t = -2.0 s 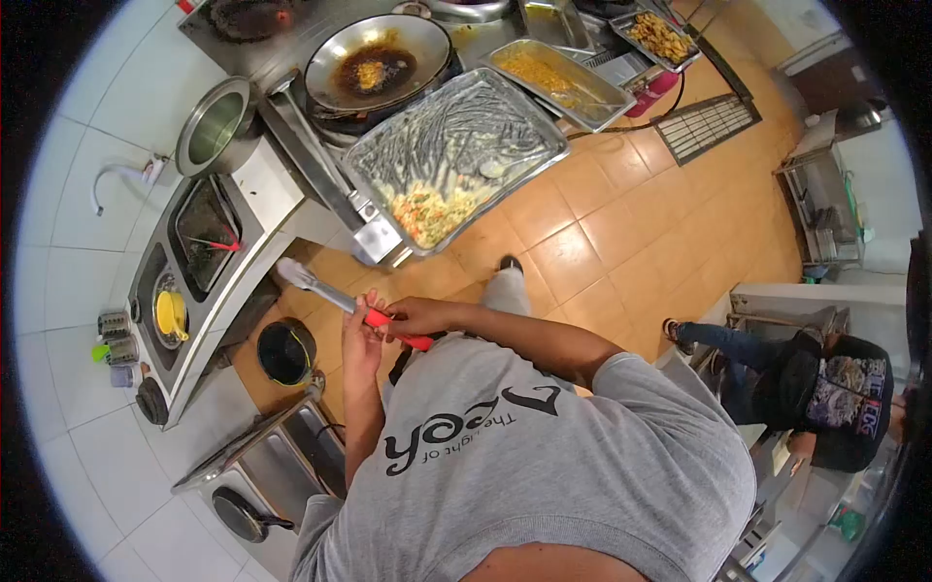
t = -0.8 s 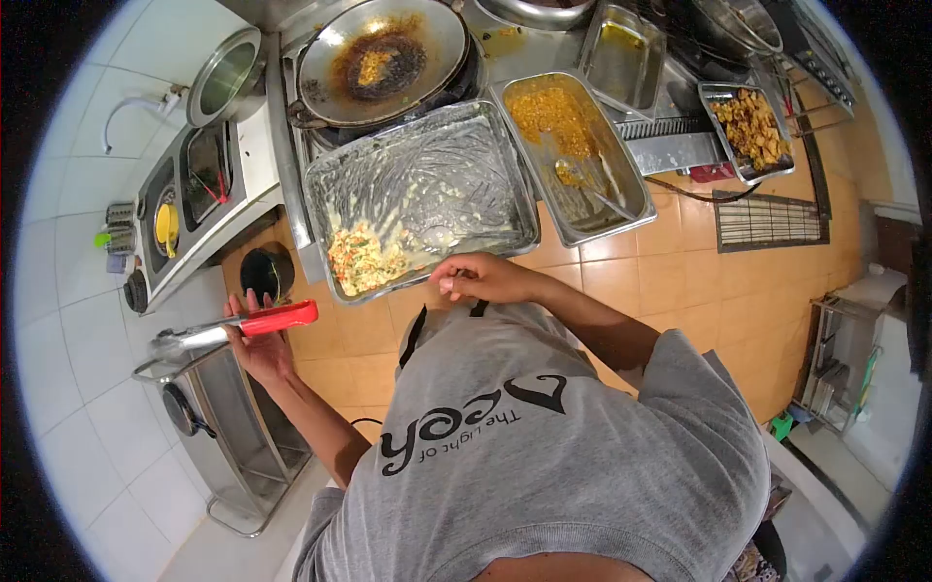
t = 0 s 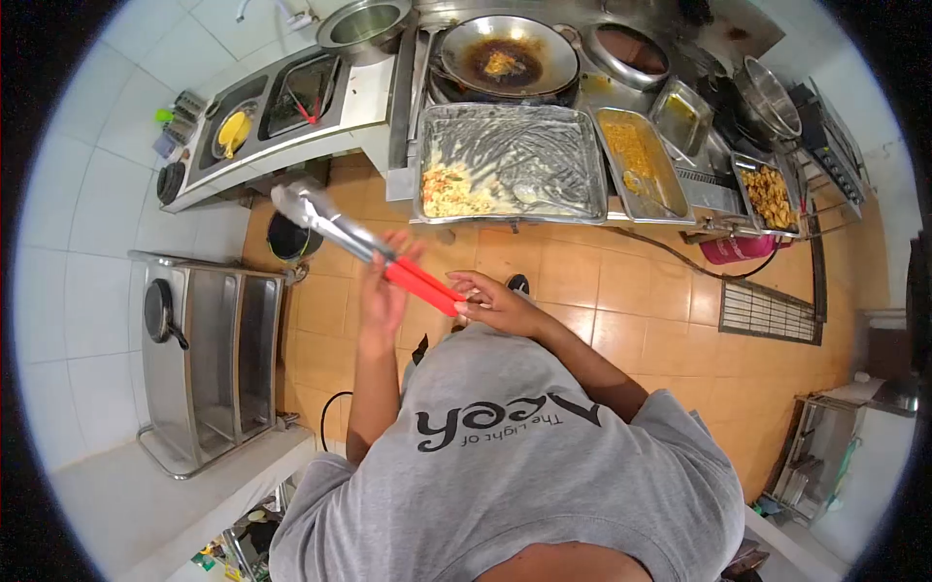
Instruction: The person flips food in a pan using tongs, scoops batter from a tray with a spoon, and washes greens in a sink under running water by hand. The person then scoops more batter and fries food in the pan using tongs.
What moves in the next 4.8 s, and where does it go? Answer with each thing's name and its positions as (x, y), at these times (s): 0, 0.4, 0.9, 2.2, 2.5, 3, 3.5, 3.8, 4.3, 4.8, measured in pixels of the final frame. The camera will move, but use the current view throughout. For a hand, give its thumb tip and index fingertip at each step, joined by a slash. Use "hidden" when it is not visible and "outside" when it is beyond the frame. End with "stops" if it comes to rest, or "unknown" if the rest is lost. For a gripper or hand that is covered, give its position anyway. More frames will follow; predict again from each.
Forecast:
red-handled metal tongs: (374, 253) (442, 241) (456, 198) (526, 52) (519, 42) (513, 34) (530, 53) (518, 44) (509, 31) (543, 45)
golden fried fritter: (501, 64) (501, 64) (501, 64) (490, 52) (481, 38) (473, 32) (486, 38) (482, 33) (475, 30) (490, 40)
left hand: (375, 257)/(386, 236) (460, 282)/(466, 246) (399, 236)/(398, 225) (372, 164)/(379, 178) stops
right hand: (460, 308)/(450, 277) (474, 323)/(467, 299) (489, 272)/(483, 268) (548, 59)/(554, 82) (546, 51)/(546, 72) (538, 44)/(533, 66) (555, 59)/(557, 84) (540, 50)/(543, 74) (525, 39)/(529, 61) (563, 56)/(561, 73)

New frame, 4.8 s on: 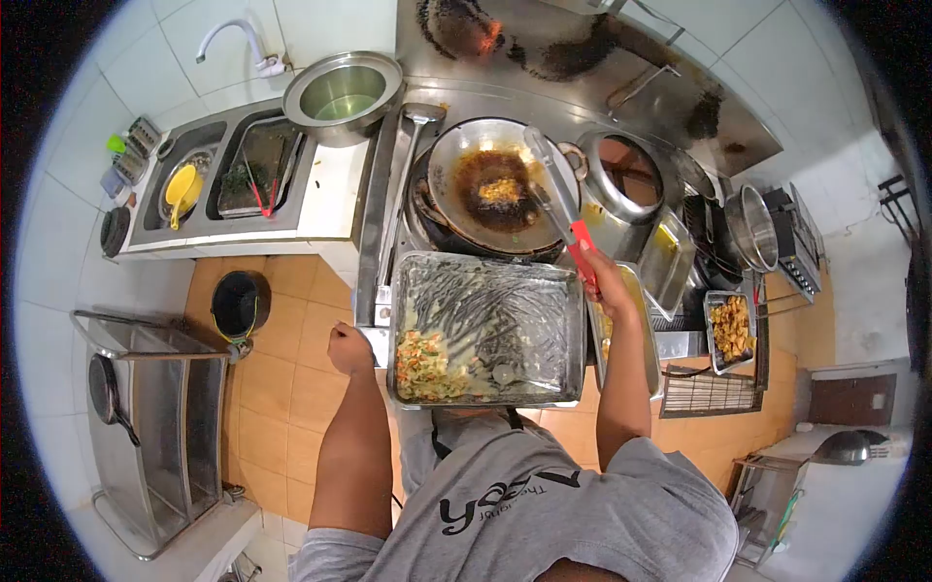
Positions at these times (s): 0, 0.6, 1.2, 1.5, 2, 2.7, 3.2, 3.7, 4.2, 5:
red-handled metal tongs: (564, 215) (565, 233) (570, 179) (582, 187) (583, 201) (576, 209) (561, 202) (550, 202) (542, 217) (525, 219)
right hand: (586, 243)/(574, 253) (606, 255)/(604, 278) (608, 185)/(611, 218) (618, 209)/(614, 235) (593, 253)/(609, 245) (608, 243)/(617, 214) (603, 227)/(609, 203) (585, 230)/(591, 206) (577, 244)/(588, 228) (546, 248)/(558, 236)

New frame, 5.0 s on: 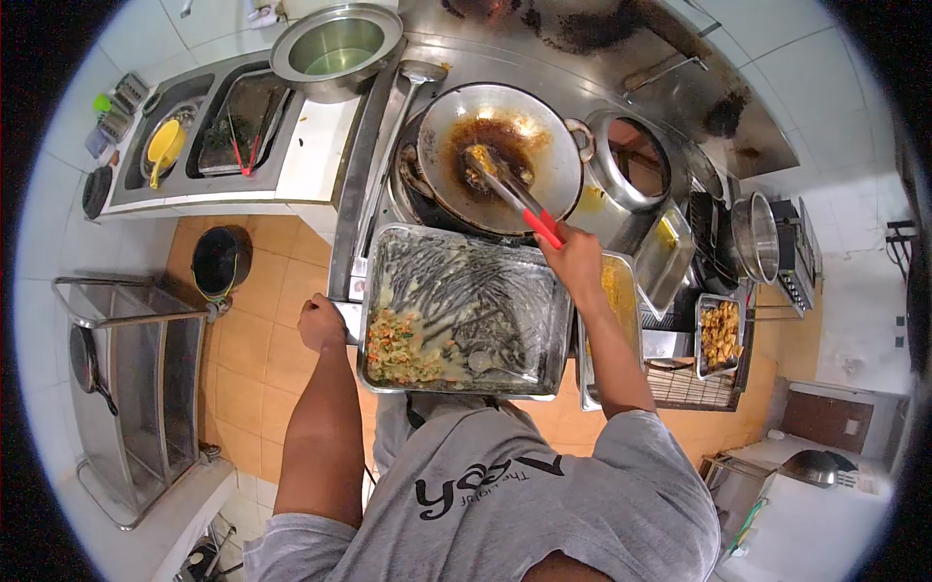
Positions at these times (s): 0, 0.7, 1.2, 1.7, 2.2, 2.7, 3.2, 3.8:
red-handled metal tongs: (520, 201) (532, 192) (539, 175) (513, 215) (512, 187) (503, 231) (535, 253) (580, 248)
golden fried fritter: (481, 160) (491, 161) (495, 148) (476, 158) (483, 137) (462, 178) (483, 204) (533, 221)
right hand: (539, 236)/(554, 224) (568, 213)/(560, 232) (565, 209)/(566, 224) (538, 257)/(550, 242) (532, 227)/(546, 215) (531, 277)/(541, 254) (569, 295)/(572, 271) (626, 284)/(621, 264)

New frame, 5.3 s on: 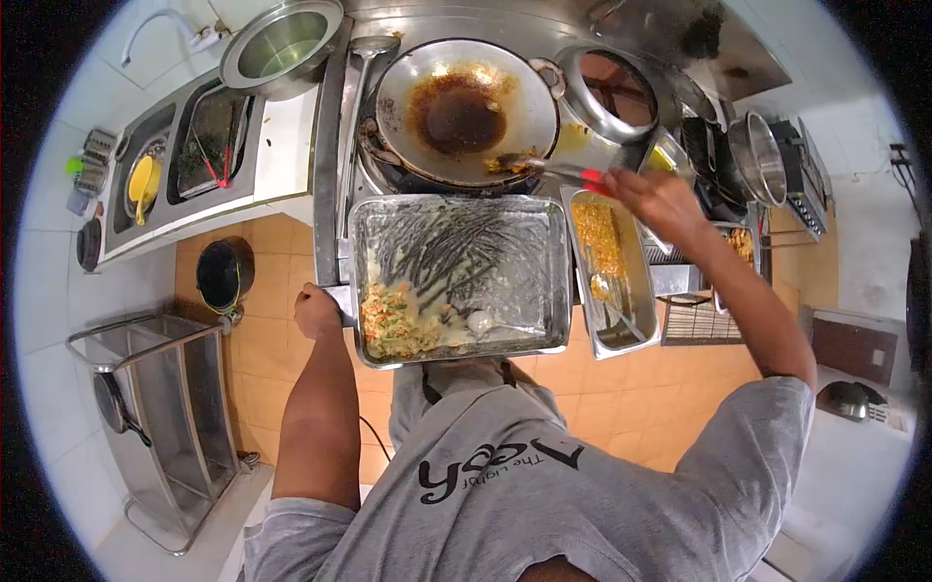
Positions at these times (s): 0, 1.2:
red-handled metal tongs: (568, 173) (561, 195)
golden fried fritter: (508, 163) (521, 186)
right hand: (632, 193)/(612, 173) (592, 221)/(584, 201)

